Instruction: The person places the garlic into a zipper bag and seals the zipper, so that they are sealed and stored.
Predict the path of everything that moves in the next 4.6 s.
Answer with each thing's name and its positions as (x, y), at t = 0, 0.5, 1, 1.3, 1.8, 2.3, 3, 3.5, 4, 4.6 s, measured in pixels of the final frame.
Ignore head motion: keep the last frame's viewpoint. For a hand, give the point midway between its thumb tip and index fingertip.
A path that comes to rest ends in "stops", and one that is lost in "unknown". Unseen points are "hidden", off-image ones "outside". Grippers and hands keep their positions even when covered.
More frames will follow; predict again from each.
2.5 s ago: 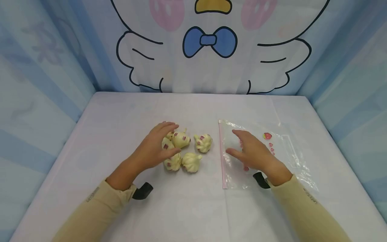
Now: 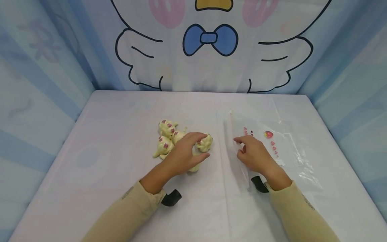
clear zipper bag with pink seal: (271, 152) (270, 151) (265, 150) (263, 150) (260, 149) (252, 145) (248, 141) (248, 136) stops
left hand: (209, 145) (224, 142) (229, 141) (229, 141) (229, 144) (225, 142) (222, 139) (220, 139) stops
right hand: (237, 145) (238, 147) (238, 149) (238, 150) (241, 145) (251, 141) (259, 131) (262, 129) (265, 132) (265, 132)

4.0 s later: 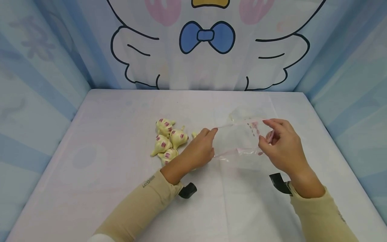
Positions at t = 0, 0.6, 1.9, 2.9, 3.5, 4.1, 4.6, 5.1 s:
garlic bulb with purple marks: (192, 164) (192, 164) (192, 164) (192, 164) (192, 162) (192, 162) (195, 159) (202, 154)
left hand: (216, 138) (215, 138) (210, 137) (198, 150) (200, 153) (199, 153) (200, 154) (198, 149)
right hand: (262, 130) (262, 130) (252, 131) (250, 132) stops

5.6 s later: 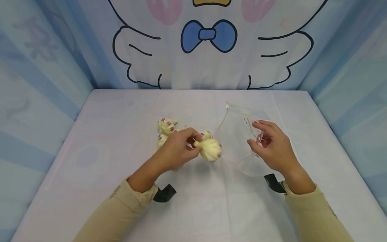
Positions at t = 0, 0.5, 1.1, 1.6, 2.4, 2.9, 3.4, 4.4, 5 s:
clear zipper bag with pink seal: (242, 138) (243, 139) (243, 138) (241, 139) (238, 138) (235, 139) stops
garlic bulb with purple marks: (211, 150) (219, 146) (224, 143) (225, 144) (229, 142) (229, 140) (236, 142) stops
left hand: (202, 145) (207, 144) (212, 144) (214, 145) (219, 144) (222, 144) (226, 149) (198, 146) (174, 152)
right hand: (251, 132) (251, 133) (252, 131) (252, 128) (248, 128) stops

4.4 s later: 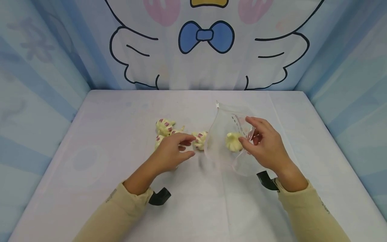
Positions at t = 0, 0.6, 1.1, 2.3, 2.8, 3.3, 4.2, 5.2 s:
garlic bulb with purple marks: (169, 156) (169, 156) (175, 160) (178, 159) (183, 154) (198, 145) (220, 136) (223, 140)
left hand: (196, 146) (172, 153) (172, 157) (175, 159) (177, 157) (187, 149) (211, 134) (215, 135)

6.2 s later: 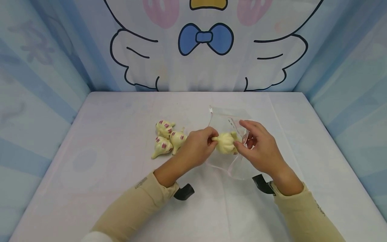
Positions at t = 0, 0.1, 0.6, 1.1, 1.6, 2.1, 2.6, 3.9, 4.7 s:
garlic bulb with purple marks: (226, 143) (226, 143) (227, 148) (227, 151) (228, 151) (230, 151) (233, 151) (241, 153) (241, 153)
left hand: (218, 139) (219, 140) (219, 144) (220, 146) (221, 148) (225, 150) (229, 150) (227, 148) (185, 146)

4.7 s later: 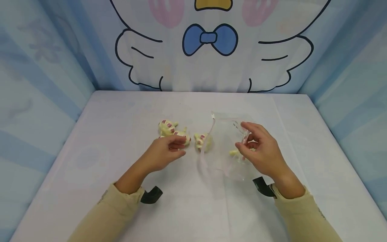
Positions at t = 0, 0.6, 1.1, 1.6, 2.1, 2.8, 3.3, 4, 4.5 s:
garlic bulb with purple marks: (165, 145) (165, 145) (165, 145) (165, 144) (165, 143) (177, 139) (191, 142) (212, 150) (222, 157)
left hand: (187, 146) (165, 145) (164, 143) (165, 144) (163, 143) (172, 144) (183, 148) (202, 151) (212, 154)

